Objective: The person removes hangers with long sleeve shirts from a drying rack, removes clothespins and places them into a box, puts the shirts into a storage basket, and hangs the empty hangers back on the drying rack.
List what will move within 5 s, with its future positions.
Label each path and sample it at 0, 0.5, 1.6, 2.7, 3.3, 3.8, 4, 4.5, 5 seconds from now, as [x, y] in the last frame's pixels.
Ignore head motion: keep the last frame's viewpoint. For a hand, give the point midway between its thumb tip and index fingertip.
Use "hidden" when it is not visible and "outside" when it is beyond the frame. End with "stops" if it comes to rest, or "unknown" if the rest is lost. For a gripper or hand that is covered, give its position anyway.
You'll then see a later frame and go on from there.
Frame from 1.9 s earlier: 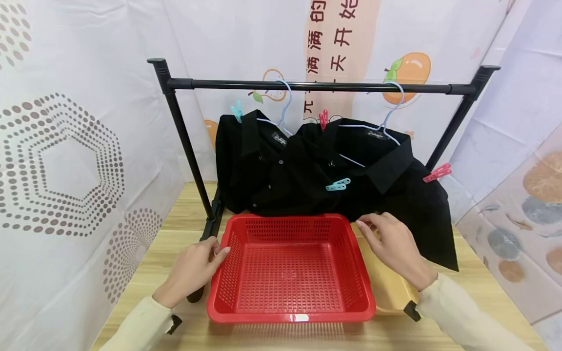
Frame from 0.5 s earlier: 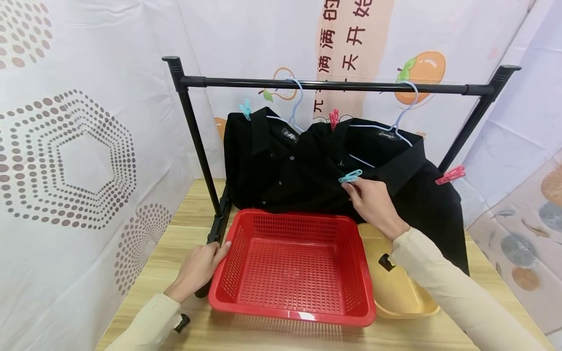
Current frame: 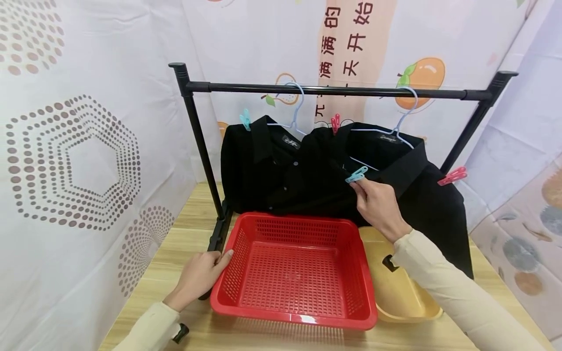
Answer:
black collared shirt: [288, 176] [296, 172] [314, 174] [297, 210] [293, 223] [292, 231] [291, 235] [291, 243] [291, 245]
light blue wire hanger: [294, 126] [296, 116] [323, 115] [307, 168] [302, 185] [298, 199] [298, 204] [298, 216] [300, 220]
teal clothespin: [357, 175] [371, 165] [404, 169] [392, 210] [386, 225] [382, 236] [381, 241] [381, 250] [379, 252]
teal clothespin: [246, 120] [249, 116] [257, 119] [241, 178] [235, 196] [232, 211] [231, 216] [234, 231] [237, 235]
left hand: [224, 265] [222, 264] [216, 262] [215, 261] [215, 263] stops
right hand: [354, 188] [367, 178] [397, 185] [389, 229] [387, 249] [385, 261] [386, 266] [387, 274] [383, 275]

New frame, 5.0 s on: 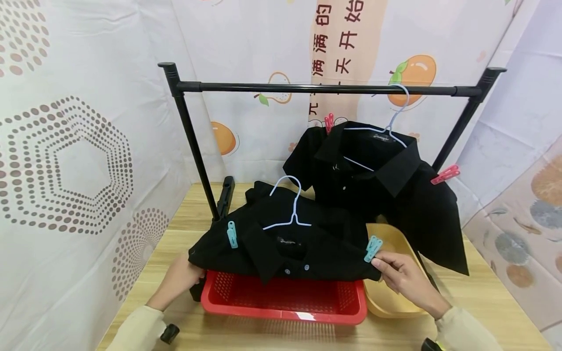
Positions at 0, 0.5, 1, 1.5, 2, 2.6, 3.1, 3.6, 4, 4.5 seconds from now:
light blue wire hanger: [294, 218] [292, 224] [285, 228] [283, 233] stops
teal clothespin: [373, 249] [369, 253] [363, 251] [360, 257] stops
teal clothespin: [232, 235] [232, 240] [231, 247] [226, 248] stops
right hand: [378, 272] [374, 274] [367, 270] [349, 237] [329, 257] [345, 251] [358, 253] [364, 256] stops

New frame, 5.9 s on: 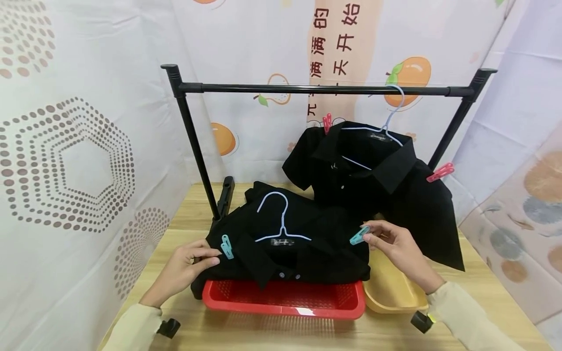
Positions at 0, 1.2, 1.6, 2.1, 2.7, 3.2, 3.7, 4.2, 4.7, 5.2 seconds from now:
teal clothespin: [359, 236] [370, 235] [375, 234] [380, 230] [383, 230] [382, 232] [382, 234] [380, 238] [381, 243] [380, 246]
right hand: [364, 233] [376, 233] [379, 233] [385, 231] [387, 231] [386, 231] [383, 235] [380, 240] [376, 248] [376, 254]

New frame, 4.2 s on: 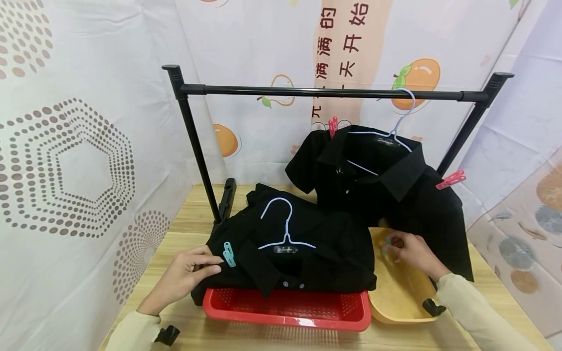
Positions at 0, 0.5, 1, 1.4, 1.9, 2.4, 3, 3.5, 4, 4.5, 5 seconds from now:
teal clothespin: [386, 246] [388, 251] [385, 254] [385, 255] [388, 263] stops
right hand: [385, 247] [382, 255] [381, 261] [381, 261] [382, 253] [377, 249] [369, 245] [365, 247] [355, 247] [331, 247] [312, 243]

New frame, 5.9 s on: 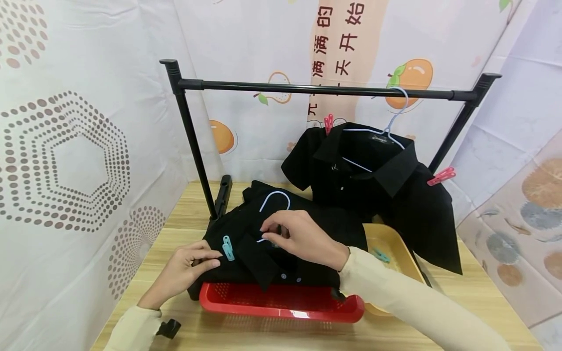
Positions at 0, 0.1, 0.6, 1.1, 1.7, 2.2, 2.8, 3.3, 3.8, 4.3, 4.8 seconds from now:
black collared shirt: [284, 255] [284, 258] [284, 263] [293, 234] [294, 233] [294, 234] [294, 233] [295, 233] [276, 262] [283, 255] [285, 246]
teal clothespin: [228, 248] [228, 248] [228, 248] [230, 247] [233, 246] [233, 249] [229, 246] [234, 242] [249, 238] [262, 232] [276, 229]
right hand: [260, 237] [254, 237] [238, 242] [224, 249] [221, 246] [224, 252] [221, 248] [227, 242] [243, 236] [258, 231] [275, 226]

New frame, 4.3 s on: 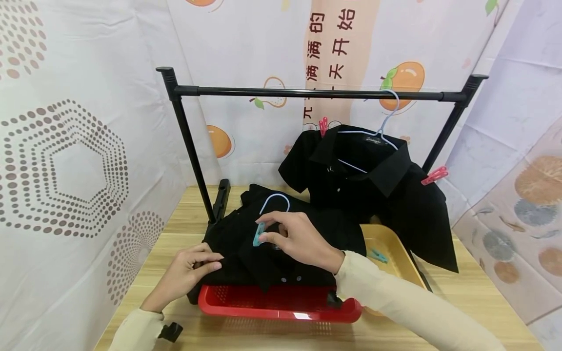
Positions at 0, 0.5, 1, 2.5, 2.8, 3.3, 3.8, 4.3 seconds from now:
teal clothespin: [259, 234] [273, 230] [287, 224] [321, 225] [329, 226] [341, 225] [351, 231] [360, 238]
right hand: [254, 232] [271, 228] [286, 223] [324, 224] [332, 223] [346, 223] [356, 228] [364, 235]

